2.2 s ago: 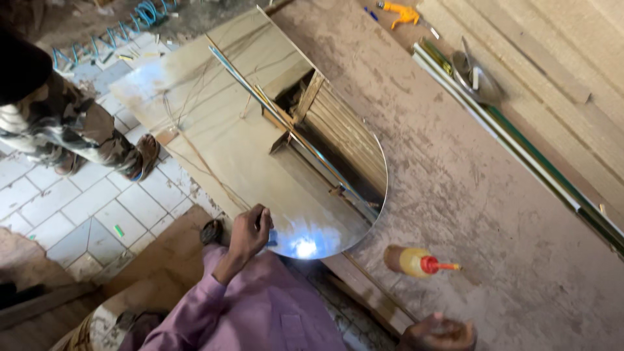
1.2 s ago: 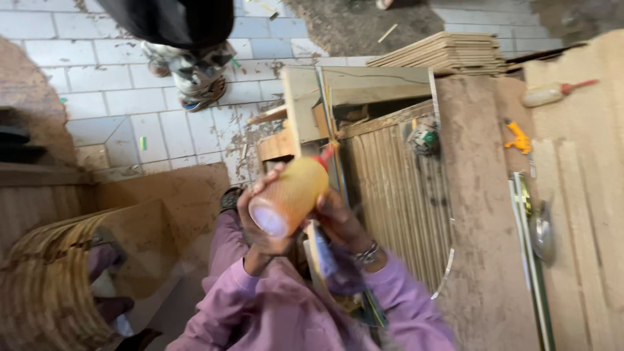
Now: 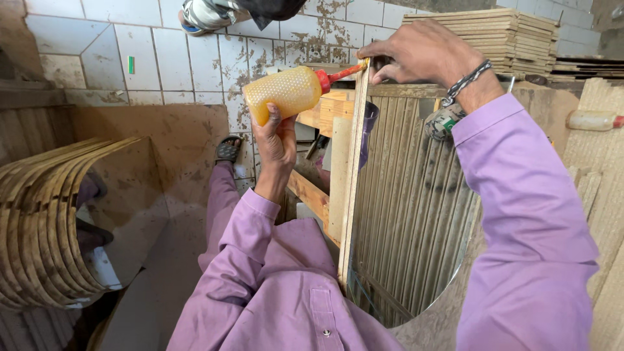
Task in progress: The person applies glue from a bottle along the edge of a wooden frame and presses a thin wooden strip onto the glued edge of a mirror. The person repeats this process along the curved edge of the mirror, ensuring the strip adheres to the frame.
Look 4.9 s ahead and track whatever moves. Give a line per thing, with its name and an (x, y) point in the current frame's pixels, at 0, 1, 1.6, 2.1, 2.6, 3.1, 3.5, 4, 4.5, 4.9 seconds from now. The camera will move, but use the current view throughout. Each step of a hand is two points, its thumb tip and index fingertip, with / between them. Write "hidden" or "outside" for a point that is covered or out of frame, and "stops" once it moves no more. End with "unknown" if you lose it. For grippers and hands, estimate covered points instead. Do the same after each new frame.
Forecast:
yellow glue squeeze bottle with red nozzle: (288, 93) (289, 119) (280, 150) (284, 174) (287, 163) (291, 162) (285, 175) (282, 202) (282, 217) (293, 221)
left hand: (271, 106)/(263, 88) (268, 127)/(270, 115) (261, 161)/(265, 149) (265, 185)/(270, 170) (301, 197)/(260, 154) (293, 192)/(269, 161) (269, 196)/(263, 174) (265, 219)/(267, 201) (267, 224)/(276, 211) (281, 224)/(289, 213)
right hand: (376, 88)/(363, 54) (390, 97)/(364, 70) (380, 136)/(352, 114) (383, 162)/(358, 142) (373, 150)/(358, 114) (367, 161)/(359, 116) (388, 156)/(359, 147) (390, 199)/(358, 191) (384, 226)/(354, 220) (384, 231)/(358, 227)

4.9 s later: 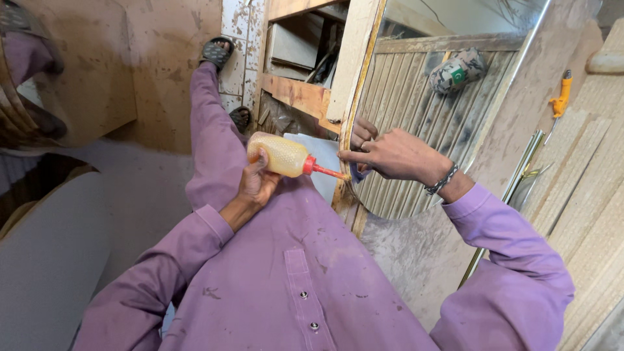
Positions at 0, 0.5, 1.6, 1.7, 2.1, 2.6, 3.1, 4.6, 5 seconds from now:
yellow glue squeeze bottle with red nozzle: (281, 156) (290, 153) (275, 125) (271, 122) (264, 106) (242, 63) (234, 0) outside outside
left hand: (263, 151)/(274, 143) (273, 145)/(284, 139) (250, 111)/(273, 112) (249, 110)/(272, 111) (248, 87)/(265, 96) (228, 37)/(247, 55) outside outside outside
right hand: (369, 160)/(342, 154) (365, 157)/(341, 160) (370, 112)/(335, 106) (364, 105)/(328, 93) (373, 178)/(352, 174) (392, 218)/(383, 186) outside outside (347, 85)/(312, 65)

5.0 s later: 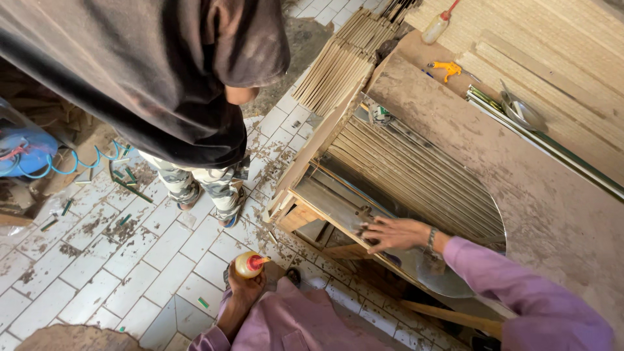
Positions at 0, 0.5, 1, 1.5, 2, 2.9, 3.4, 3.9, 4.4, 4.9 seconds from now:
yellow glue squeeze bottle with red nozzle: (249, 264) (264, 254) (279, 252) (302, 261) (322, 252) (405, 236) stops
left hand: (229, 259)/(251, 257) (249, 245)/(267, 247) (266, 237)/(285, 239) (286, 242)/(314, 248) (289, 254)/(299, 264) (285, 262)/(287, 267) (296, 251)/(292, 259) (292, 242)/(297, 253) (289, 240)/(288, 255) (293, 240)/(295, 246)
right hand: (391, 233)/(365, 249) (373, 254)/(344, 252) (277, 276)/(292, 240) (301, 268)/(311, 241) (316, 268)/(340, 233) (392, 242)/(425, 232) (395, 240)/(430, 229) (395, 239)/(431, 229) (394, 238)/(431, 232) (391, 238)/(430, 234)

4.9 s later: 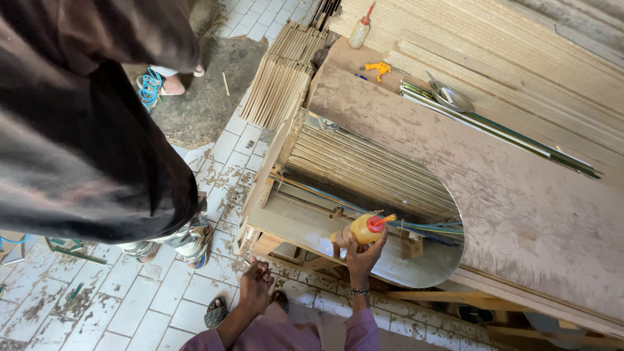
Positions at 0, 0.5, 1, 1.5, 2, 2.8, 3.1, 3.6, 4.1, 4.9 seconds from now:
yellow glue squeeze bottle with red nozzle: (365, 230) (365, 229) (365, 232) (378, 238) (356, 308) (270, 284) (262, 269) (279, 268) (297, 271) (318, 270)
left hand: (257, 261)/(259, 267) (257, 260)/(258, 274) (263, 264)/(268, 275) (302, 279)/(308, 276) (387, 310)/(351, 296) (284, 282)/(252, 284) (268, 270)/(252, 269) (279, 275)/(272, 270) (298, 279)/(289, 272) (317, 277)/(311, 265)
right hand: (351, 236)/(385, 225) (350, 235)/(384, 224) (350, 237)/(385, 228) (363, 244)/(393, 226) (374, 310)/(340, 277) (297, 217)/(262, 200) (297, 209)/(260, 205) (296, 190)/(275, 203) (313, 181)/(288, 206) (335, 186)/(313, 211)

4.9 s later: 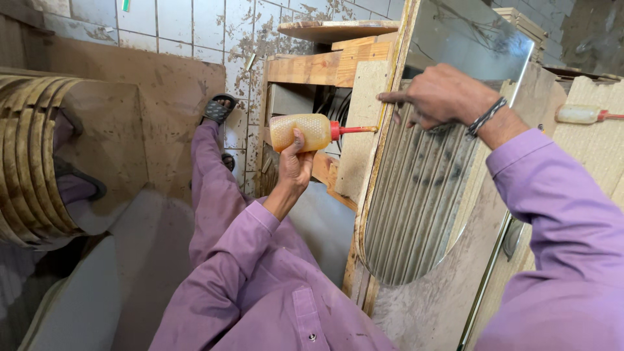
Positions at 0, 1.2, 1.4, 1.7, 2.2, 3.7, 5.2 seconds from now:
yellow glue squeeze bottle with red nozzle: (304, 133) (295, 120) (291, 119) (292, 121) (293, 144) (307, 185) (290, 165)
left hand: (299, 132)/(305, 124) (295, 129)/(279, 107) (288, 126)/(280, 113) (285, 126)/(282, 116) (284, 146)/(284, 137) (300, 181)/(309, 177) (280, 160)/(291, 157)
right hand: (425, 112)/(381, 97) (412, 99)/(371, 70) (415, 97)/(372, 71) (416, 112)/(371, 85) (411, 132)/(369, 112) (413, 192)/(358, 185) (388, 147)/(353, 130)

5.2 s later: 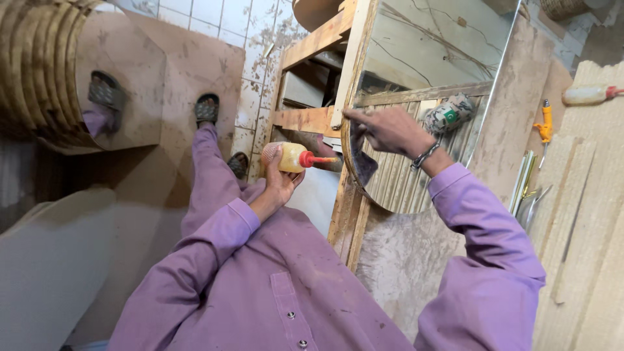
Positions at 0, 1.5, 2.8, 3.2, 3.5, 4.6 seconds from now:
yellow glue squeeze bottle with red nozzle: (287, 157) (251, 136) (417, 242) (414, 236) (414, 232) (419, 229)
left hand: (278, 149)/(289, 152) (236, 127)/(259, 130) (282, 186)/(271, 200) (287, 194)/(284, 208) (290, 198)/(287, 210) (275, 198)/(269, 211)
right hand: (374, 128)/(342, 108) (356, 136)/(326, 134) (413, 240)/(446, 252) (408, 230)/(441, 244) (409, 225)/(442, 238) (412, 226)/(440, 234)

